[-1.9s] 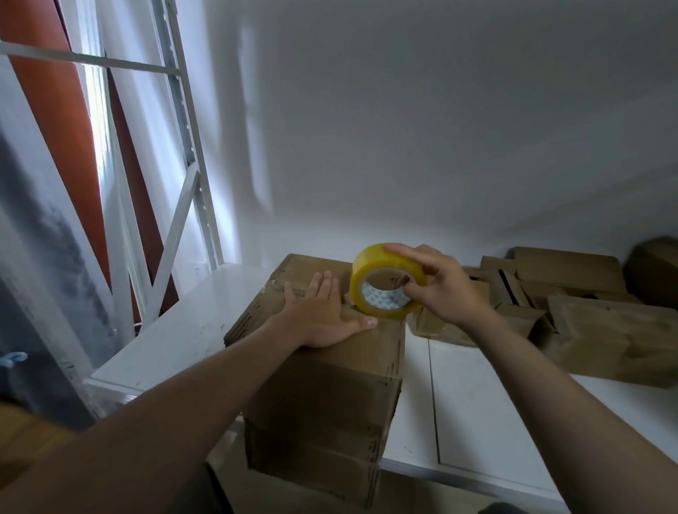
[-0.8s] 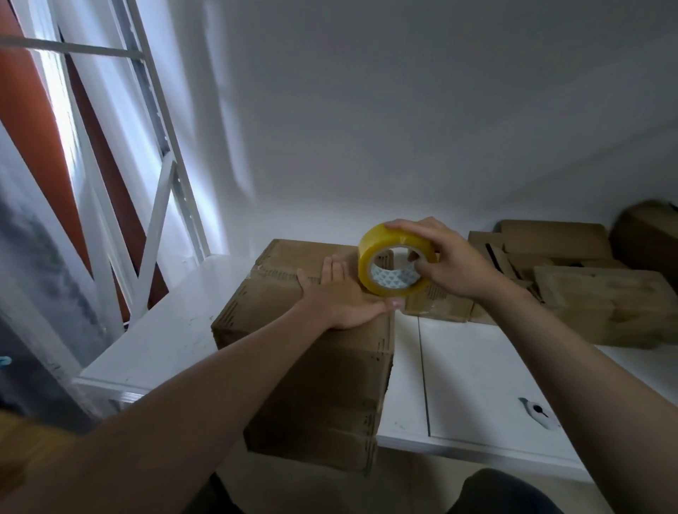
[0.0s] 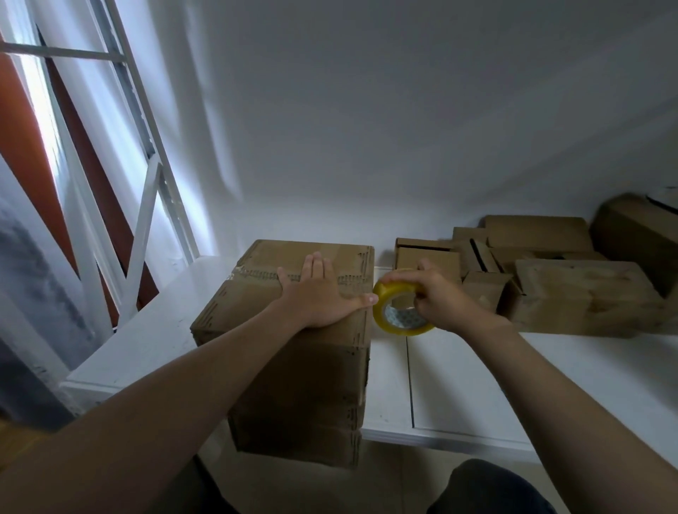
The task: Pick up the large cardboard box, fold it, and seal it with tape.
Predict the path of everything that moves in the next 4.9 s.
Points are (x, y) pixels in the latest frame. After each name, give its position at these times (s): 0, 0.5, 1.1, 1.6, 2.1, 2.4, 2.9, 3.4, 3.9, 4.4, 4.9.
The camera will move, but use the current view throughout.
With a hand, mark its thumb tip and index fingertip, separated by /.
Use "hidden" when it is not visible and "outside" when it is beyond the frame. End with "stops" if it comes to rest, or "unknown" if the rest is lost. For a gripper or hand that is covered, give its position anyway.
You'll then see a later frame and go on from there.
large cardboard box: (293, 341) (282, 343) (277, 292) (280, 283) (281, 276) (273, 274) stops
yellow tape roll: (404, 306) (400, 311) (309, 314) (280, 335) (269, 339) (270, 338) (273, 338) (276, 334) (281, 358) (286, 347) (301, 341)
left hand: (376, 296)/(328, 254) (351, 324)/(357, 267) (258, 292)/(281, 265) (221, 284)/(264, 264) (223, 291)/(236, 268) (237, 300)/(235, 273) (278, 312)/(265, 321) (276, 295)/(270, 304) (278, 323)/(279, 331) (293, 316)/(282, 314) (316, 326)/(271, 318)
right hand: (415, 295)/(381, 276) (419, 316)/(393, 278) (304, 331)/(311, 277) (263, 356)/(273, 307) (257, 337)/(272, 303) (267, 261)/(265, 247) (261, 274)/(265, 255) (264, 293)/(266, 255) (266, 303)/(268, 255) (298, 300)/(305, 255) (430, 378)/(454, 352)

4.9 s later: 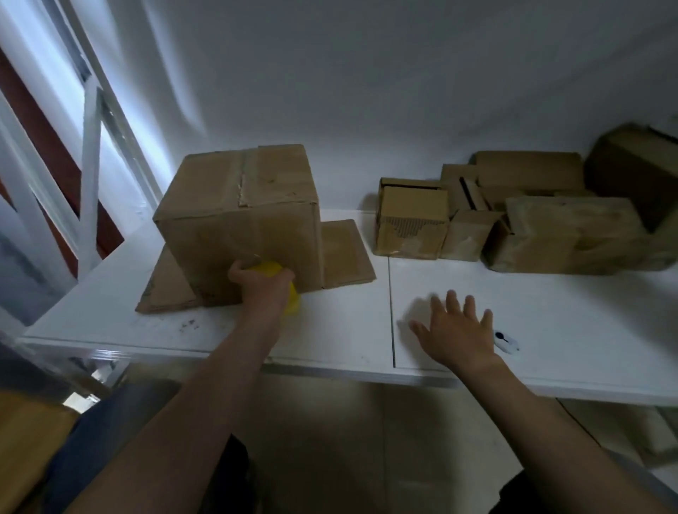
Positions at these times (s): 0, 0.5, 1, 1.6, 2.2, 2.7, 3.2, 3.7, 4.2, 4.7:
yellow tape roll: (275, 287) (272, 294) (265, 300) (259, 302) (258, 308) (236, 310) (237, 319) (256, 299) (247, 258) (288, 226)
small white box cutter: (505, 341) (434, 319) (363, 297) (251, 251) (327, 298) stops
left hand: (290, 271)/(241, 264) (293, 266)/(257, 268) (263, 269)/(241, 269) (246, 266)/(254, 264) (250, 267)/(258, 275) (234, 266)/(241, 273) (241, 277)/(244, 280) (243, 274)/(252, 269) (216, 233)/(219, 247) (152, 187)/(157, 196)
right hand: (411, 319)/(437, 293) (455, 336)/(442, 322) (360, 302)/(356, 299) (236, 252)/(245, 254) (315, 299)/(328, 300) (245, 190)/(248, 184) (242, 258)/(240, 199) (238, 323)/(263, 265) (257, 283)/(235, 235) (278, 239)/(257, 213)

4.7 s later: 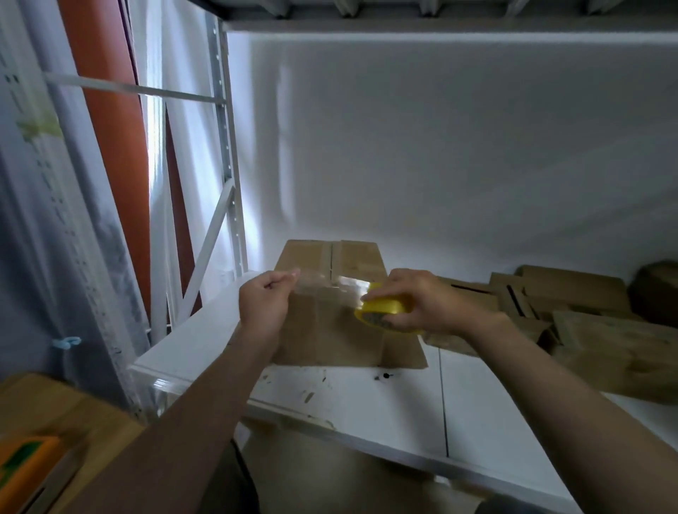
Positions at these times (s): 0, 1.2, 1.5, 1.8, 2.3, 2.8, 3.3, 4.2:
yellow tape roll: (387, 309) (402, 293) (400, 290) (398, 293) (405, 294) (391, 292) (392, 295) (395, 301)
left hand: (298, 269)/(298, 275) (254, 277)/(252, 281) (262, 278)/(264, 284) (263, 273)/(262, 276) (398, 314)/(389, 274) (361, 292)/(346, 267) (298, 270)/(285, 265) (380, 284)/(345, 258)
right hand: (377, 318)/(363, 297) (398, 300)/(381, 287) (400, 302)/(382, 286) (394, 303)/(380, 288) (397, 304)/(386, 292) (387, 295)/(370, 274) (387, 297)/(369, 275) (390, 306)/(374, 272)

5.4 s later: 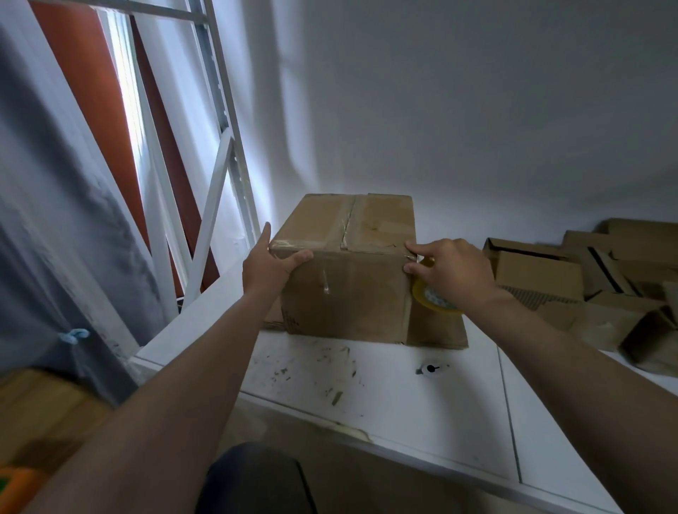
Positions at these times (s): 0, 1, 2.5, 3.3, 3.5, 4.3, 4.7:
large cardboard box: (345, 265) (338, 262) (329, 263) (326, 264) (325, 262) stops
yellow tape roll: (435, 288) (423, 295) (396, 281) (381, 278) (384, 278) (366, 299) (365, 298)
left hand: (312, 248)/(271, 225) (360, 243)/(342, 224) (361, 260)/(350, 239) (366, 261)/(329, 242) (362, 258)/(330, 240) (356, 283)/(339, 290) (352, 282)/(335, 291)
right hand: (403, 263)/(407, 241) (387, 283)/(391, 243) (398, 298)/(393, 254) (374, 290)/(376, 251) (375, 294)/(380, 251) (374, 319)/(377, 264) (433, 381)/(444, 380)

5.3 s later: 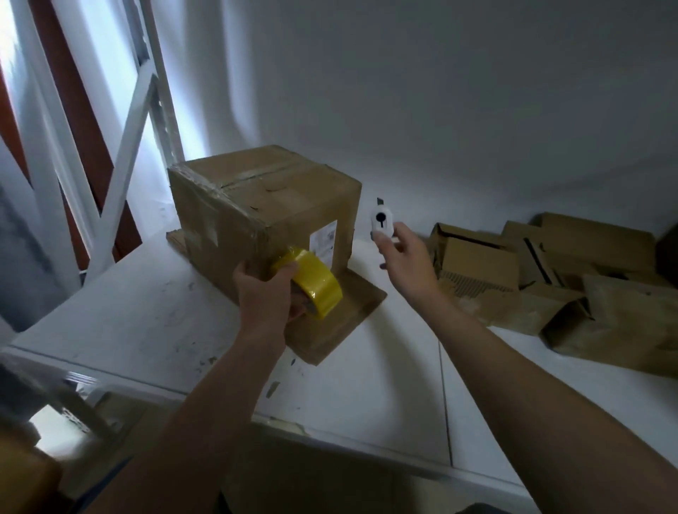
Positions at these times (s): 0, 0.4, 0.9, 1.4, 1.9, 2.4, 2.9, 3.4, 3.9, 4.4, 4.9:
large cardboard box: (267, 233) (266, 231) (297, 260) (324, 300) (314, 306) (314, 306) (314, 306) (314, 306) (304, 301) (317, 298) (317, 300)
yellow tape roll: (309, 283) (308, 284) (266, 307) (258, 346) (247, 350) (266, 372) (258, 375) (231, 373) (207, 360) (212, 363) (221, 363)
small white box cutter: (381, 220) (333, 172) (365, 204) (396, 262) (224, 242) (241, 263) (240, 309) (302, 248) (346, 232) stops
left hand: (293, 257)/(249, 258) (288, 255)/(253, 251) (245, 263)/(249, 268) (238, 296)/(244, 303) (238, 310)/(233, 306) (260, 320)/(268, 320) (246, 322)/(260, 324) (235, 316)/(244, 318) (170, 295)/(203, 302) (174, 298)/(206, 307) (186, 298)/(214, 308)
right hand: (376, 232)/(372, 241) (334, 180)/(335, 192) (364, 215)/(362, 223) (400, 275)/(400, 274) (231, 247)/(248, 263) (253, 271)/(236, 272) (239, 309)/(258, 312) (295, 249)/(308, 259) (190, 234)/(240, 256) (245, 285)/(234, 244) (233, 269)/(239, 242)

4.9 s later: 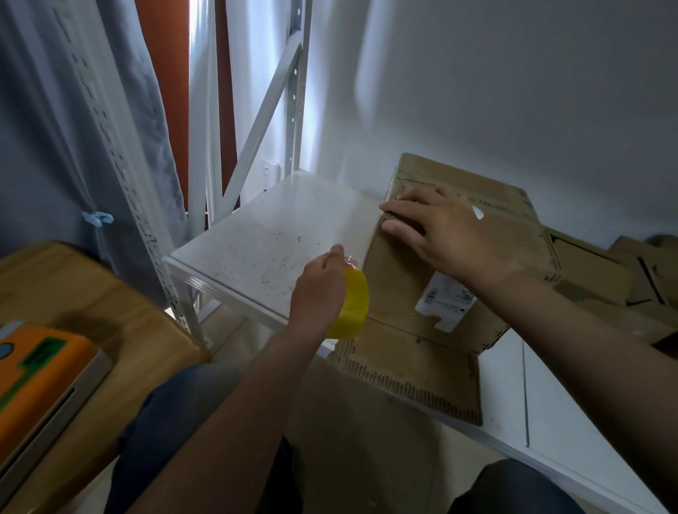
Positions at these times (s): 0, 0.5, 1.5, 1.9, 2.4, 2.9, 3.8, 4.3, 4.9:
large cardboard box: (450, 265) (457, 265) (460, 265) (454, 258) (432, 256) (440, 263) (449, 258) (457, 263) (457, 263)
yellow tape roll: (349, 302) (359, 302) (374, 291) (430, 311) (465, 294) (399, 264) (345, 203) (541, 293) (528, 371)
small white box cutter: (477, 212) (477, 212) (477, 212) (482, 217) (522, 228) (517, 207) (534, 245) (587, 366) (595, 418)
left hand: (335, 242)/(345, 256) (348, 244)/(357, 257) (379, 248)/(381, 254) (440, 267)/(452, 276) (485, 271)/(461, 240) (486, 259)/(416, 214) (395, 213)/(381, 168) (586, 326)/(570, 267) (548, 337)/(541, 323)
right hand: (384, 224)/(382, 203) (404, 244)/(397, 203) (414, 231)/(402, 202) (475, 217)/(489, 221) (514, 231)/(523, 244) (508, 208)/(503, 224) (523, 244)/(516, 264) (578, 365)/(601, 387) (578, 371)/(581, 356)

